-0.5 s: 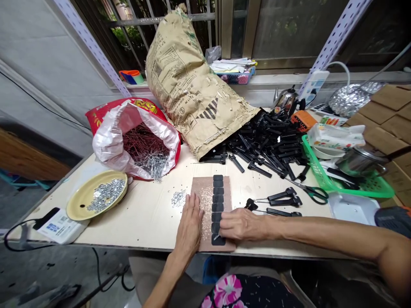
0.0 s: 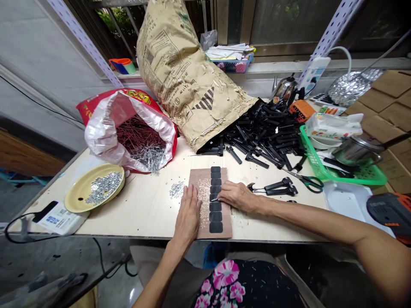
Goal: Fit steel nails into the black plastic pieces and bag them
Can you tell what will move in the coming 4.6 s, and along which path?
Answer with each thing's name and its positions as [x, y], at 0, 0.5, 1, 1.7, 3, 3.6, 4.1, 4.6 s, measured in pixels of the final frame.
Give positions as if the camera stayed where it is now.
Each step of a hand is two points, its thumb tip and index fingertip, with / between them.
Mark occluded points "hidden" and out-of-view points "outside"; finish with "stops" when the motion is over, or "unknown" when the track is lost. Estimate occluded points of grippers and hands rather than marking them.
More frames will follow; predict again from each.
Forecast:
black plastic piece with steel nail: [248, 188] [245, 200] [268, 208] stops
black plastic piece with steel nail: [211, 152] [211, 152] [211, 153] [211, 152] [229, 171] [215, 181] [250, 168] [250, 174]
left hand: [199, 203]/[197, 187] [198, 203]/[196, 186] [185, 203]/[185, 189] [164, 186]/[166, 186] [180, 178]/[181, 179] [189, 182]/[190, 183] [201, 199]/[201, 186] [202, 200]/[203, 187]
right hand: [219, 200]/[221, 202] [230, 206]/[231, 209] [208, 161]/[209, 161] [198, 158]/[198, 158] [190, 178]/[193, 178] [197, 182]/[202, 189] [223, 171]/[224, 173] [221, 179]/[223, 180]

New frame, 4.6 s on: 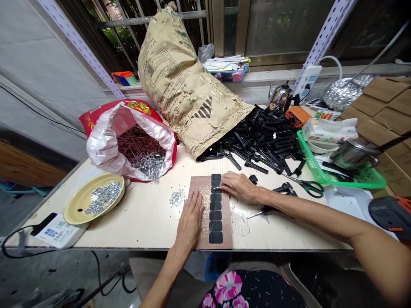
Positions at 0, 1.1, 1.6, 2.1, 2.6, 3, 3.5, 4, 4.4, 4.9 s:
black plastic piece with steel nail: [250, 180] [280, 172] [284, 181] [268, 179] [264, 186] [298, 176] [298, 183] [299, 189] [293, 190] [285, 191]
left hand: [203, 208]/[204, 194] [243, 176]/[242, 176] [265, 189]/[264, 191] [269, 183]/[268, 187] [262, 186]/[271, 191] [256, 182]/[259, 181] [257, 174]/[255, 175] [252, 179]/[248, 179] [241, 179]/[239, 178] [235, 183]/[232, 181]
right hand: [222, 186]/[224, 187] [276, 165]/[270, 159] [270, 164]/[266, 160] [269, 154]/[265, 157] [255, 174]/[254, 177] [280, 165]/[275, 169] [279, 178]/[271, 174] [264, 182]/[256, 179] [253, 184]/[250, 183] [242, 184]/[241, 184]

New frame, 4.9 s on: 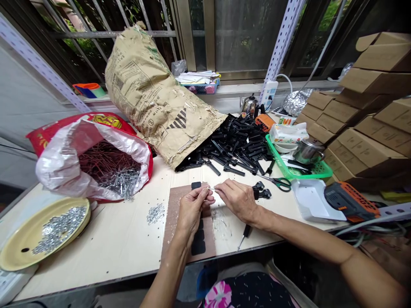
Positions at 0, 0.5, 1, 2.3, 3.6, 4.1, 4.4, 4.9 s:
black plastic piece with steel nail: [256, 192] [251, 193] [247, 196] [226, 199] [228, 200] [229, 201] [227, 202] [225, 201]
left hand: [210, 190]/[209, 189] [205, 192]/[208, 192] [204, 191]/[206, 192] [201, 195]/[201, 194] [197, 195]/[197, 197] stops
right hand: [218, 190]/[218, 191] [215, 193]/[215, 192] [214, 193]/[213, 193] [205, 194]/[207, 195] [210, 195]/[210, 196] [208, 197]/[211, 197] [207, 196]/[209, 196] [206, 197]/[206, 197]

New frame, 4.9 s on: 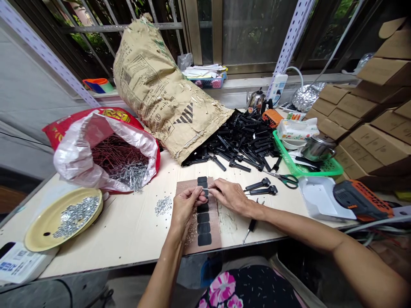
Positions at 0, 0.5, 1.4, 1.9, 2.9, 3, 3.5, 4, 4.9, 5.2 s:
black plastic piece with steel nail: [231, 195] [232, 195] [236, 192] [274, 240] [278, 198] [274, 195] [251, 197] [242, 201] [241, 200] [224, 200]
left hand: [203, 189]/[202, 191] [204, 189]/[202, 191] [197, 188]/[197, 188] [339, 177]/[328, 170] [233, 174]/[232, 177] [234, 175]/[233, 176] [224, 188]/[221, 188] [207, 194]/[208, 193] [198, 198]/[201, 199] [197, 198]/[200, 199]
right hand: [212, 190]/[212, 191] [212, 192]/[211, 191] [215, 184]/[214, 186] [258, 216]/[260, 218] [265, 190]/[259, 188] [258, 187]/[251, 184] [234, 192]/[229, 190] [218, 195]/[218, 196] [207, 197]/[210, 202] [206, 199]/[206, 200]

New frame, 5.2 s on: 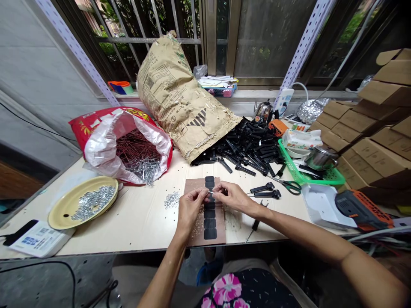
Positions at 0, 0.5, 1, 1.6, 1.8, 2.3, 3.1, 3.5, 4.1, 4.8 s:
black plastic piece with steel nail: [232, 196] [232, 196] [232, 198] [254, 205] [254, 205] [248, 197] [249, 190] stops

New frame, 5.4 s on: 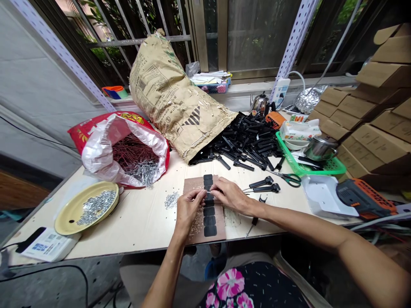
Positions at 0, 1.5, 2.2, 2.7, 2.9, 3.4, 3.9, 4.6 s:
black plastic piece with steel nail: [255, 221] [255, 221] [255, 221] [255, 221] [255, 221] [255, 221] [255, 221] [257, 206]
black plastic piece with steel nail: [234, 194] [234, 196] [234, 177] [235, 196] [234, 177] [233, 188] [267, 180] [272, 187]
left hand: [207, 192]/[207, 195] [209, 192]/[210, 195] [197, 197]/[194, 186] [196, 196]/[195, 186] [197, 196]/[195, 186] [197, 197]/[195, 187] [196, 196]/[195, 186] [257, 212]/[259, 211]
right hand: [213, 193]/[212, 193] [215, 194]/[213, 194] [216, 178]/[216, 178] [215, 193]/[217, 200] [215, 193]/[216, 201] [212, 194]/[214, 197] [237, 179]/[235, 179] [259, 186]/[257, 187]

